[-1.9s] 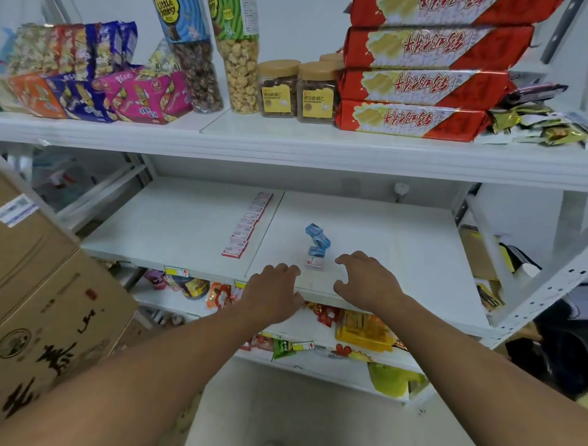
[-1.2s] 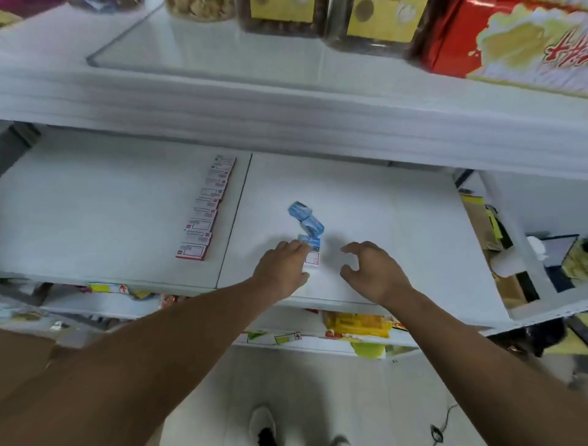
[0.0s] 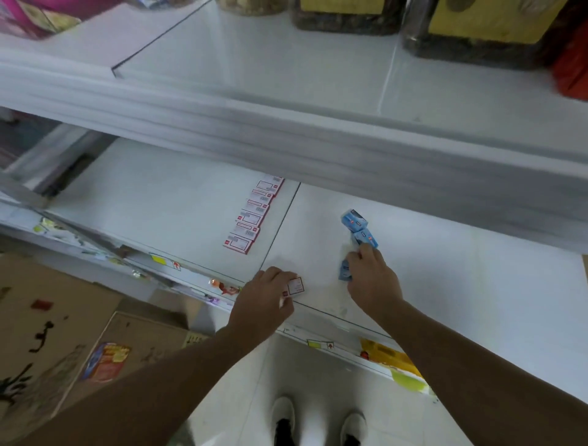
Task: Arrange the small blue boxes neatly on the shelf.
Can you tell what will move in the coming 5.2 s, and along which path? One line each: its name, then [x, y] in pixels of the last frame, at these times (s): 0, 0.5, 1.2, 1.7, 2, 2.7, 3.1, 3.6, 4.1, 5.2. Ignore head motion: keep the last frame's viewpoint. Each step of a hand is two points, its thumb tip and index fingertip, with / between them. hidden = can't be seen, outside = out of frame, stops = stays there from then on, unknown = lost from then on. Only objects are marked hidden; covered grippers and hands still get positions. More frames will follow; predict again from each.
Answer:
small white and red box: [294, 287] [294, 242] [290, 236] [290, 237] [290, 237] [300, 223] [303, 216] stops
small blue box: [346, 269] [339, 284] [297, 263] [286, 260] [285, 259] [296, 238] [297, 231] stops
left hand: [292, 299]/[293, 276] [291, 252]/[293, 230] [268, 251]/[283, 225] [254, 276]/[261, 250] [258, 258]/[260, 242] [282, 222]/[299, 226] [284, 214]/[296, 218] [288, 243]/[286, 220] [284, 261]/[281, 226] [275, 400]/[277, 330]
right hand: [354, 278]/[351, 262] [344, 289]/[338, 272] [304, 271]/[300, 254] [294, 275]/[297, 246] [312, 268]/[317, 257] [308, 229]/[296, 229] [310, 224]/[305, 220] [305, 251]/[318, 233] [316, 274]/[332, 240] [331, 423]/[359, 353]

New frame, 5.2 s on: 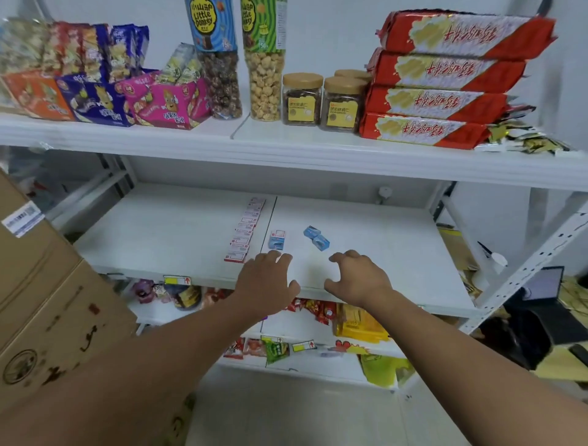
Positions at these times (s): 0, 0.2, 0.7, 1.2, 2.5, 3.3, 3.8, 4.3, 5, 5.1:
small blue box: [321, 242] [321, 242] [321, 242] [321, 242] [321, 242] [343, 254] [346, 255] [323, 257] [300, 263] [299, 264]
small blue box: [311, 233] [311, 233] [311, 233] [311, 233] [311, 233] [316, 235] [318, 240] [284, 266] [270, 260] [272, 256]
left hand: [296, 279]/[289, 254] [318, 282]/[309, 256] [331, 295]/[321, 267] [320, 267]/[314, 246] [307, 255]/[303, 242] [303, 235]/[311, 232] [314, 242]/[317, 229] [284, 269]/[282, 257] [268, 260]/[269, 251] [269, 257]/[272, 248]
right hand: [325, 280]/[330, 254] [344, 282]/[347, 257] [360, 287]/[358, 266] [345, 268]/[346, 249] [322, 243]/[331, 238] [344, 257]/[347, 253] [347, 259]/[347, 251] [324, 261]/[321, 251] [302, 268]/[298, 258] [299, 268]/[297, 259]

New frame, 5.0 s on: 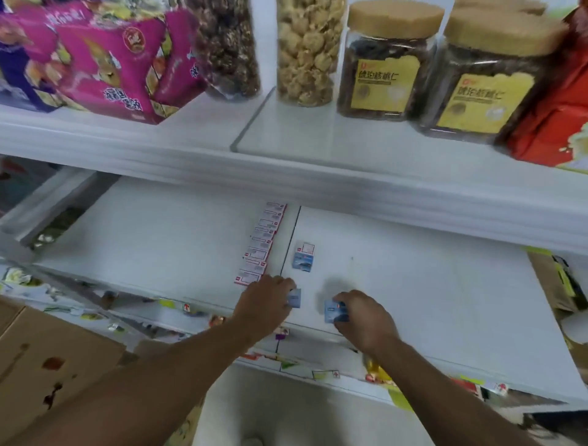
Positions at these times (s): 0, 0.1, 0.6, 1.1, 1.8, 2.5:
small blue box: [335, 312] [334, 312] [323, 308] [289, 299] [289, 296] [300, 275]
small blue box: [293, 298] [296, 291] [298, 281] [293, 278] [293, 278] [301, 262]
left hand: [290, 300]/[293, 284] [292, 293]/[296, 278] [294, 289]/[301, 265] [264, 322]/[266, 296] [274, 279]/[273, 273] [288, 259]/[299, 260]
right hand: [338, 319]/[333, 300] [334, 319]/[331, 301] [324, 317]/[325, 299] [287, 307]/[291, 290] [311, 296]/[315, 286] [311, 263]/[308, 261]

